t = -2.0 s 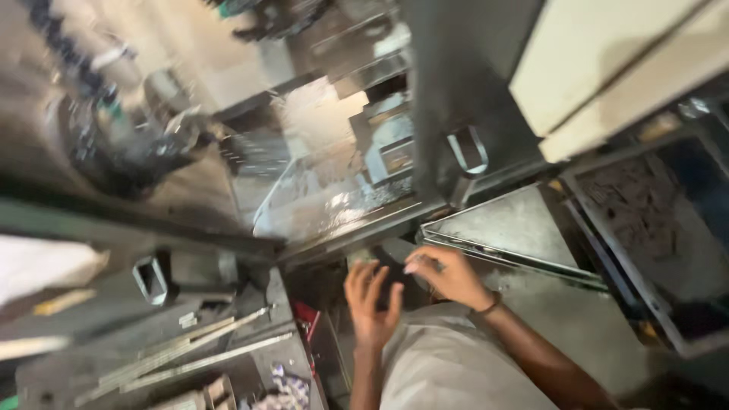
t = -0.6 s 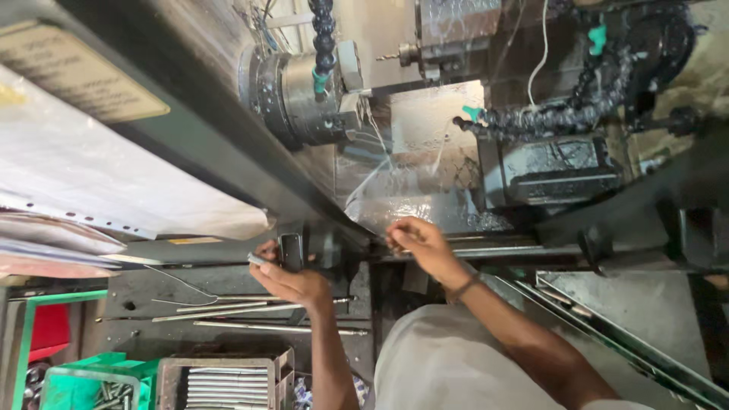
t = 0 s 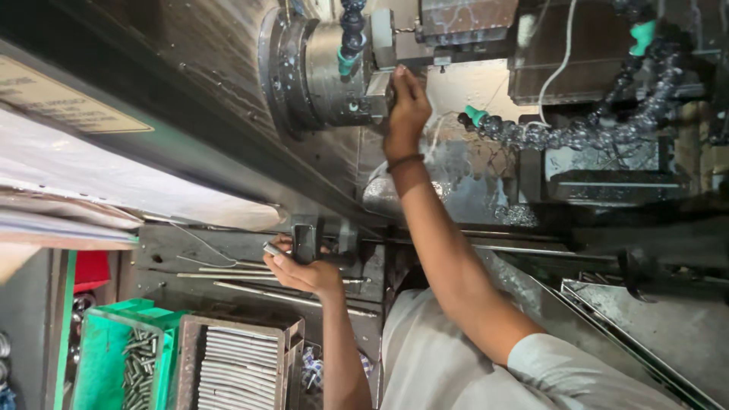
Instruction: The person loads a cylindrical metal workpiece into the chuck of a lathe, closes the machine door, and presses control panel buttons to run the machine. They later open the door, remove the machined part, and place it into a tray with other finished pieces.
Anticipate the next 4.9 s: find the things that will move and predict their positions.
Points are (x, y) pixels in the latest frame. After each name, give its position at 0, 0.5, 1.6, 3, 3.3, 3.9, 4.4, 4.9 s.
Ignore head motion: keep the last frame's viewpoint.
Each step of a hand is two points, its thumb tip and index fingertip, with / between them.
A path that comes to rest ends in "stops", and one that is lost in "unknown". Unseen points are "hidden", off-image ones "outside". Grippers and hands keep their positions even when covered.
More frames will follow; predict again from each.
short hollow steel sleeve: (272, 249) (275, 251) (275, 252) (529, 243) (509, 206) outside outside hidden
dark sliding lathe door with paper sheets: (137, 171) (141, 177) (134, 181) (468, 137) (500, 128) hidden hidden hidden
left hand: (276, 254)/(289, 242) (276, 255)/(288, 239) (280, 256)/(286, 241) (533, 254)/(539, 222) (522, 223)/(527, 195) outside outside unknown
right hand: (401, 75)/(398, 69) (409, 72)/(406, 66) (421, 65)/(406, 60) outside outside unknown

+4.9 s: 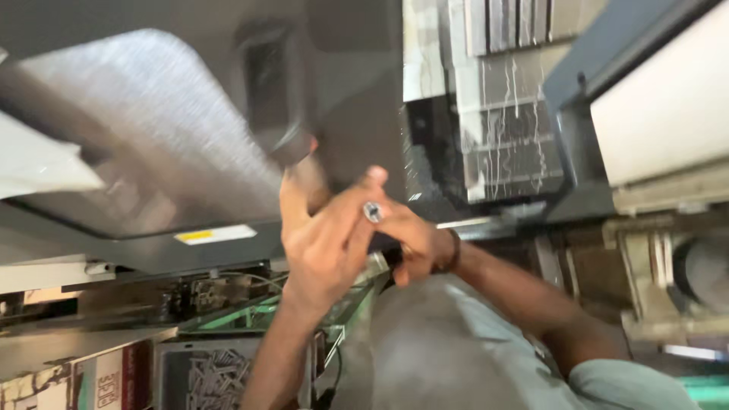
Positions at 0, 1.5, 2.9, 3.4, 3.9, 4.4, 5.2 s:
short hollow steel sleeve: (372, 212) (142, 250) hidden (198, 320) (245, 257) (450, 225) (599, 183)
grey sliding lathe door with window: (194, 148) (58, 195) (110, 169) (109, 184) (139, 144) (252, 138) (347, 160)
thin steel pin: hidden (366, 9) outside hidden hidden hidden hidden
left hand: (364, 212)/(366, 197) (146, 223)/(137, 230) (221, 298)/(206, 271) (204, 305)/(188, 285) (266, 230)/(250, 221) (484, 228)/(472, 211) (608, 193)/(615, 175)
right hand: (409, 280)/(358, 223) (373, 13)/(370, 4) outside unknown

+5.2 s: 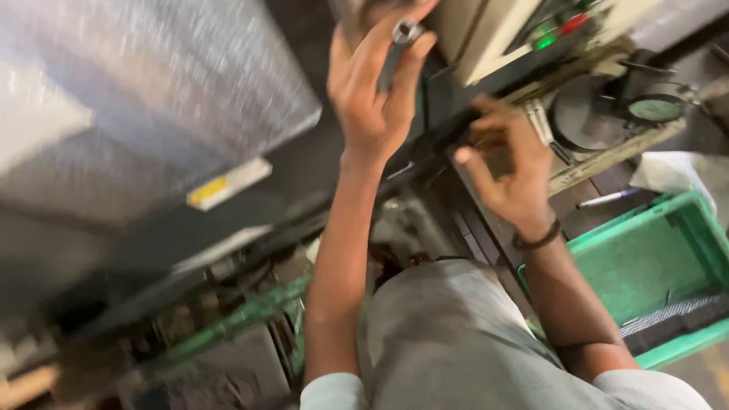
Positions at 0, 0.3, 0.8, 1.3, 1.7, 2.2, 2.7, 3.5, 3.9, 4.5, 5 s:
short hollow steel sleeve: (406, 32) (338, 251) outside outside outside outside outside outside outside outside hidden
grey sliding lathe door with window: (171, 102) (242, 201) hidden hidden hidden hidden hidden hidden hidden hidden hidden
air blow gun with long nozzle: hidden hidden (273, 373) (308, 402) outside outside outside (328, 398) (293, 393) (266, 357) hidden
left hand: (420, 40)/(411, 17) (352, 260)/(343, 258) outside outside outside outside outside outside outside outside outside
right hand: (458, 154)/(476, 126) (398, 291)/(373, 275) (309, 366)/(269, 354) unknown

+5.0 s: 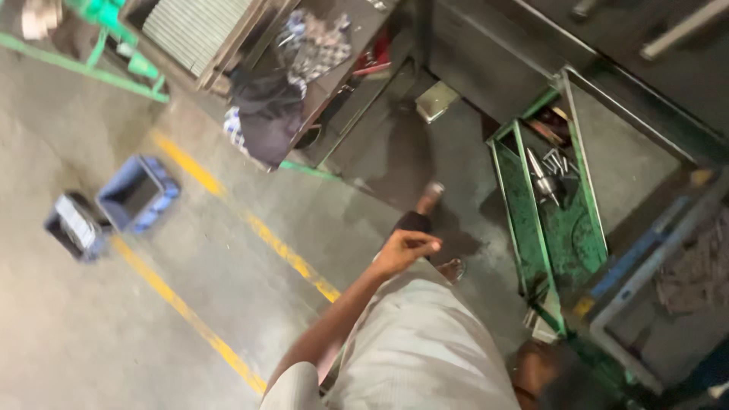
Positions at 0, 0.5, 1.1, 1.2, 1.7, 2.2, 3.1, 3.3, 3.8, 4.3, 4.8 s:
short hollow steel sleeve: hidden hidden hidden (255, 83) (239, 97) (225, 110) (155, 61) (167, 57) (169, 63) (176, 59) (180, 67)
small dark metal gauge block: hidden hidden hidden hidden (317, 70) (308, 61) (167, 41) (171, 46) (177, 43) (183, 44) (188, 57)
left hand: (436, 246)/(440, 242) (348, 150)/(351, 132) (268, 90)/(272, 90) (255, 83)/(258, 85) (257, 85)/(264, 93) (222, 117)/(224, 109) (176, 64)/(141, 50) (185, 63)/(154, 54) (188, 63)/(160, 56) (192, 61)/(168, 56) (194, 68)/(173, 67)
right hand: (520, 336)/(536, 331) (330, 143)/(314, 126) (262, 86)/(241, 72) (273, 76)/(255, 56) (317, 76)/(307, 52) (304, 64)/(304, 55) (181, 35)/(159, 16) (185, 38)/(163, 21) (191, 39)/(170, 22) (197, 37)/(176, 22) (202, 49)/(183, 37)

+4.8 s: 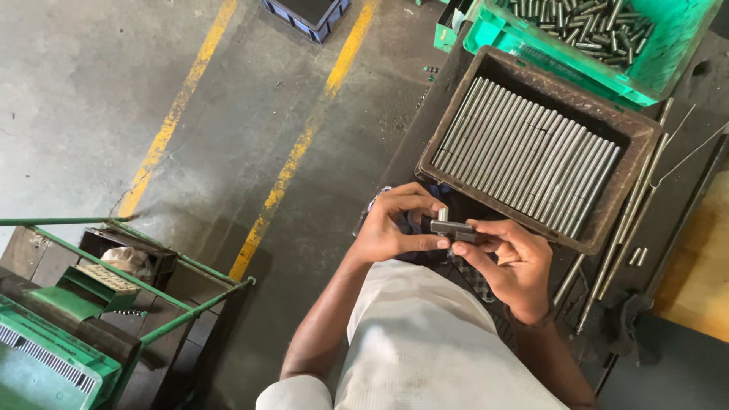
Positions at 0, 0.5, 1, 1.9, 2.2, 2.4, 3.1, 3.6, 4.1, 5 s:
short hollow steel sleeve: (442, 221) (437, 219) (457, 233) (448, 241) (459, 243) (455, 235) (477, 240) (483, 222) (577, 177) (554, 199)
small dark metal gauge block: (454, 230) (466, 225) (469, 231) (470, 239) (467, 236) (479, 239) hidden hidden (485, 272) (485, 272)
left hand: (443, 243)/(441, 209) (441, 240)/(441, 210) (457, 252)/(458, 221) (444, 260)/(446, 233) (450, 263)/(451, 238) (450, 252)/(449, 228) (468, 260)/(473, 226) (474, 243)/(481, 204) (428, 257)/(428, 240) (415, 250)/(414, 236)
right hand: (466, 248)/(475, 227) (474, 243)/(485, 224) (478, 248)/(487, 228) (478, 251)/(488, 233) (470, 253)/(478, 234) (485, 251)/(493, 235) (486, 262)/(490, 253) (483, 227)/(480, 209) (568, 177)/(580, 166) (548, 195)/(557, 188)

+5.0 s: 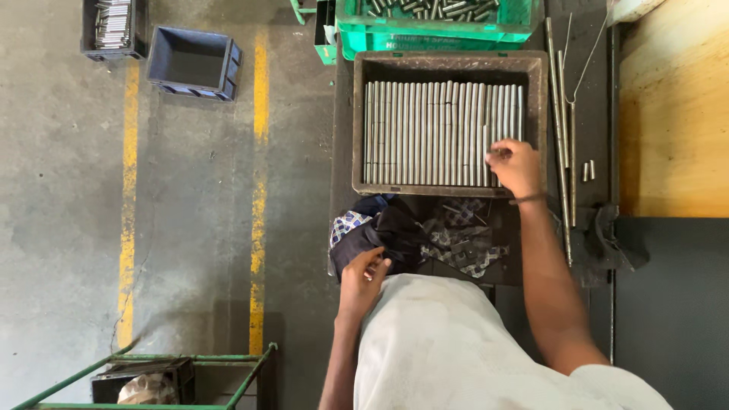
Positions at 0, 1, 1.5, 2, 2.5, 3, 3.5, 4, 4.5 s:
short hollow steel sleeve: (487, 157) (484, 172) stops
left hand: (388, 262)/(382, 249) (384, 264)/(380, 253) (379, 265)/(374, 255) (382, 266)/(377, 256) (380, 267)/(375, 257) (377, 259)/(374, 254) (370, 245)/(369, 249) (369, 241)/(364, 245) (377, 253)/(365, 247)
right hand: (483, 154)/(488, 144) (481, 170)/(487, 160) (486, 153)/(490, 155) (484, 147)/(486, 145) (491, 144)/(494, 143) (496, 143)/(499, 141) (515, 160)/(524, 148) (511, 160)/(511, 158) (501, 174)/(506, 162)

